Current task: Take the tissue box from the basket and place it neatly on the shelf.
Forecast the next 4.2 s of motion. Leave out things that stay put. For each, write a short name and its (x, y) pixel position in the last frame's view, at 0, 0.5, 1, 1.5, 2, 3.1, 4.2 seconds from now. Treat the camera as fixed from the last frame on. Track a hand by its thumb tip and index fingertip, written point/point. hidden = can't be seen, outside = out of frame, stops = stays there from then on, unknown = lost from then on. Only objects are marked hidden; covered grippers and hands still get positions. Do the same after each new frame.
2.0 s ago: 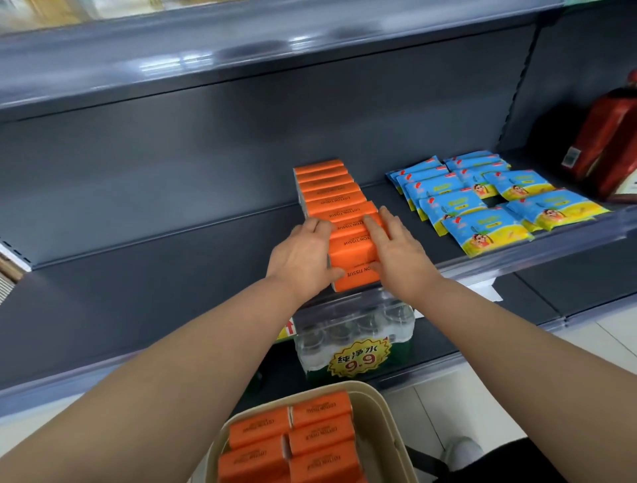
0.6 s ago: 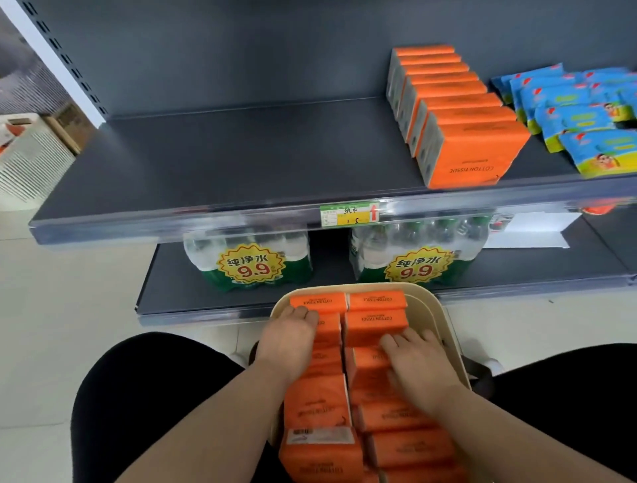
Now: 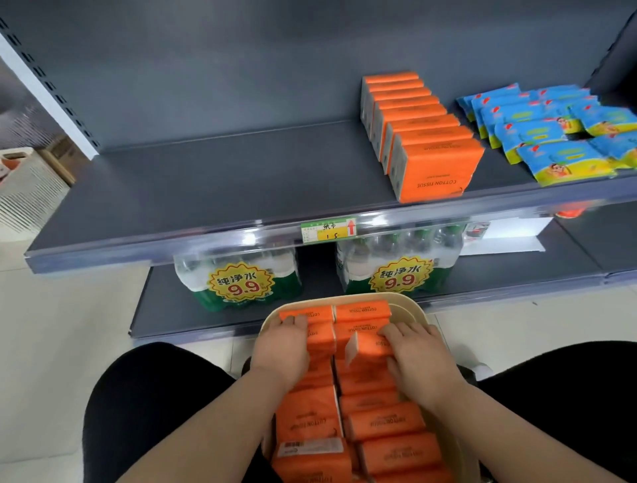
orange tissue pack: (314, 337) (290, 236) (242, 170) (303, 120) (342, 103) (332, 88) (332, 88)
orange tissue pack: (371, 348) (383, 265) (340, 186) (332, 161) (335, 159) (336, 120) (339, 112)
left hand: (300, 341)/(304, 320) (273, 241)/(268, 210) (219, 160)/(222, 143) (288, 109)/(293, 99) (330, 94)/(333, 79) (286, 89)/(293, 77) (300, 342)/(307, 324)
right hand: (384, 346)/(371, 324) (410, 267)/(387, 234) (363, 175)/(337, 142) (349, 137)/(326, 120) (353, 136)/(330, 117) (350, 105)/(333, 79) (378, 347)/(358, 329)

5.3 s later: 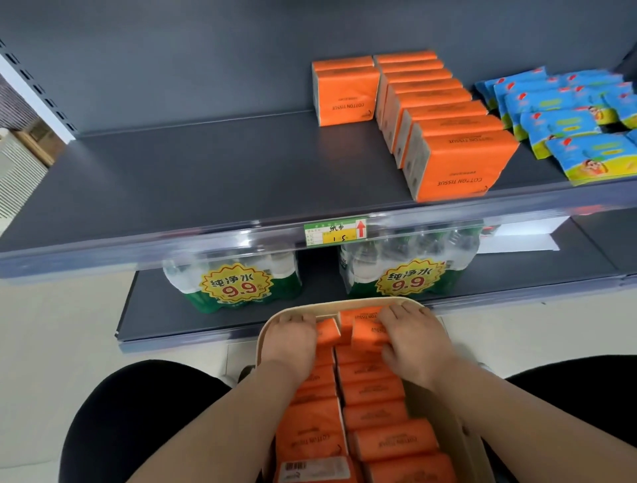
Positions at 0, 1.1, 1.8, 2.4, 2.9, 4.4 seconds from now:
orange tissue pack: (318, 333) (279, 153) (343, 106) (350, 112) (350, 87) (350, 87)
orange tissue pack: (374, 333) (384, 184) (414, 101) (375, 80) (349, 135) (351, 115)
left hand: (306, 335)/(307, 314) (258, 142)/(263, 113) (328, 91)/(335, 69) (301, 71)/(311, 43) (286, 114)/(301, 96) (321, 396)/(318, 382)
right hand: (379, 342)/(375, 316) (425, 176)/(408, 133) (473, 58)/(453, 23) (420, 34)/outside (372, 100)/(351, 73) (389, 444)/(377, 397)

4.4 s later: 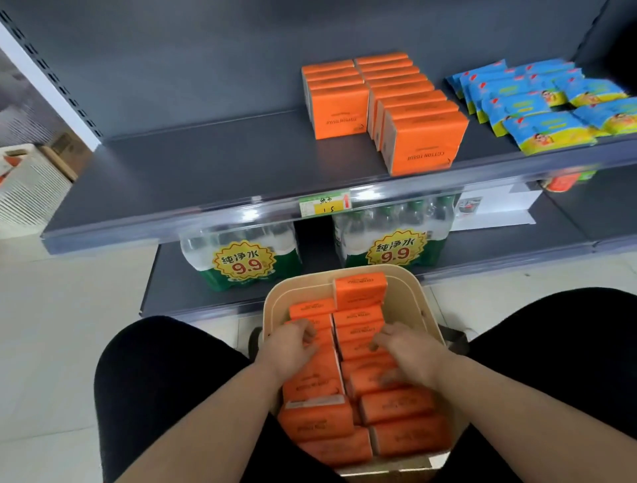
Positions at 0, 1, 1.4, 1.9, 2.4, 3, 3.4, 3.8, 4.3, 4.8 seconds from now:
orange tissue pack: (316, 417) (318, 354) (319, 213) (343, 120) (353, 115) (339, 98) stops
orange tissue pack: (376, 378) (369, 326) (391, 226) (412, 83) (410, 85) (335, 122) (341, 130) (348, 119) stops
orange tissue pack: (360, 290) (360, 290) (360, 290) (360, 290) (360, 290) (360, 290) (360, 290) (360, 290) (355, 289) (356, 302)
left hand: (319, 342)/(316, 332) (313, 369)/(316, 340) (303, 218)/(308, 190) (325, 118)/(329, 89) (333, 113)/(337, 84) (286, 132)/(303, 120) (307, 139)/(314, 126) (294, 149)/(305, 134) (309, 290)/(317, 281) (308, 308)/(314, 303)
right hand: (376, 376)/(367, 342) (382, 330)/(371, 307) (417, 227)/(395, 194) (454, 78)/(430, 41) (449, 77)/(422, 38) (359, 114)/(338, 88) (364, 116)/(343, 89) (362, 175)/(345, 147) (364, 282)/(354, 266) (365, 290)/(357, 279)

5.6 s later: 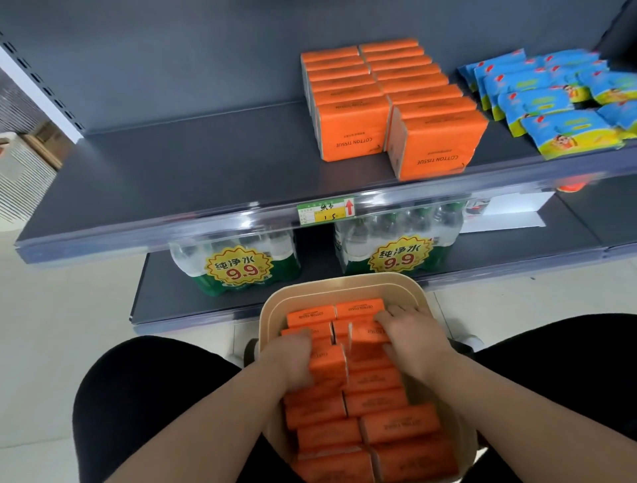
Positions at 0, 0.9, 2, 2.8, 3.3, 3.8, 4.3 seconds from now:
orange tissue pack: (320, 364) (358, 144) (354, 123) stops
orange tissue pack: (371, 338) (421, 208) (350, 161) (358, 164) stops
orange tissue pack: (333, 468) (333, 468) (333, 468) (333, 468) (332, 470) (330, 442) (295, 269)
orange tissue pack: (400, 423) (400, 423) (400, 423) (400, 423) (388, 413) (386, 388) (369, 273)
left hand: (314, 377)/(309, 345) (332, 144)/(333, 107) (298, 157)/(308, 132) (317, 311)/(321, 302) (355, 465)/(348, 432) (323, 454)/(329, 417) (280, 276)/(275, 243)
right hand: (383, 335)/(373, 315) (453, 200)/(435, 171) (370, 142)/(350, 120) (372, 371)/(361, 342) (390, 415)/(375, 380) (391, 381)/(373, 358) (384, 273)/(365, 241)

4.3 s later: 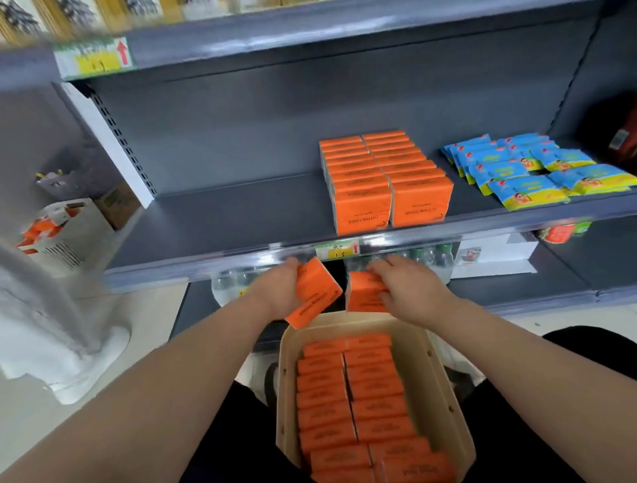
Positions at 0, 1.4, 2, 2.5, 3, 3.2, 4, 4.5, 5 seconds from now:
orange tissue pack: (313, 293) (307, 158) (299, 151) stops
orange tissue pack: (369, 292) (355, 150) (288, 159) (304, 176) (303, 170) stops
orange tissue pack: (416, 469) hidden hidden hidden hidden hidden (411, 465) (382, 380) (378, 373)
left hand: (301, 293)/(298, 270) (290, 154)/(299, 142) (251, 166)/(259, 155) (278, 186)/(283, 172) (272, 178)/(275, 163) (289, 208)/(291, 190) (331, 389)/(335, 374) (319, 380)/(324, 377) (325, 387)/(329, 390)
right hand: (380, 290)/(366, 267) (367, 134)/(348, 114) (291, 148)/(281, 135) (303, 156)/(294, 145) (311, 166)/(301, 148) (328, 218)/(319, 199) (407, 469)/(390, 430) (384, 390)/(376, 365) (387, 380)/(377, 357)

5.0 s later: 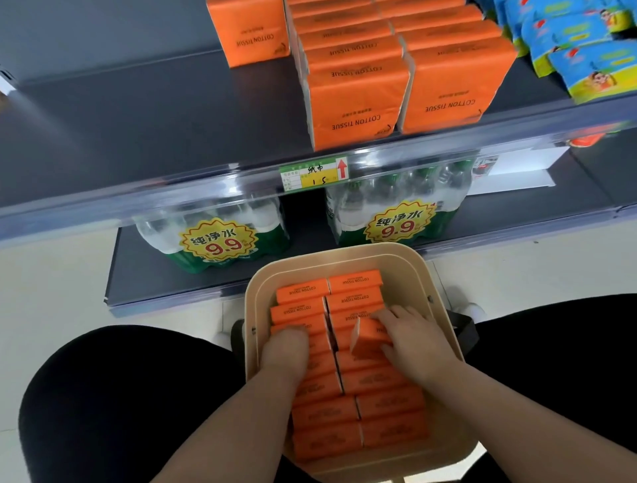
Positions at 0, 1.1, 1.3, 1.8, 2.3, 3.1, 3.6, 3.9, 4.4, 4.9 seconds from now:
orange tissue pack: (307, 345) (306, 291) (296, 231) (214, 82) (245, 38) (242, 19) stops
orange tissue pack: (371, 337) (370, 287) (372, 243) (361, 2) outside outside (248, 56) (241, 47) (254, 54) (254, 54)
left hand: (303, 341)/(309, 342) (280, 304)/(283, 276) (275, 247)/(267, 217) (177, 86)/(166, 56) (205, 33)/outside (140, 15)/outside (205, 82)/(217, 49) (181, 57)/(188, 29) (284, 244)/(288, 221) (297, 339)/(298, 329)
right hand: (380, 337)/(368, 308) (380, 291)/(370, 255) (388, 249)/(374, 203) outside outside outside (263, 29)/outside (257, 28)/outside (356, 270)/(333, 248) (380, 322)/(366, 316)

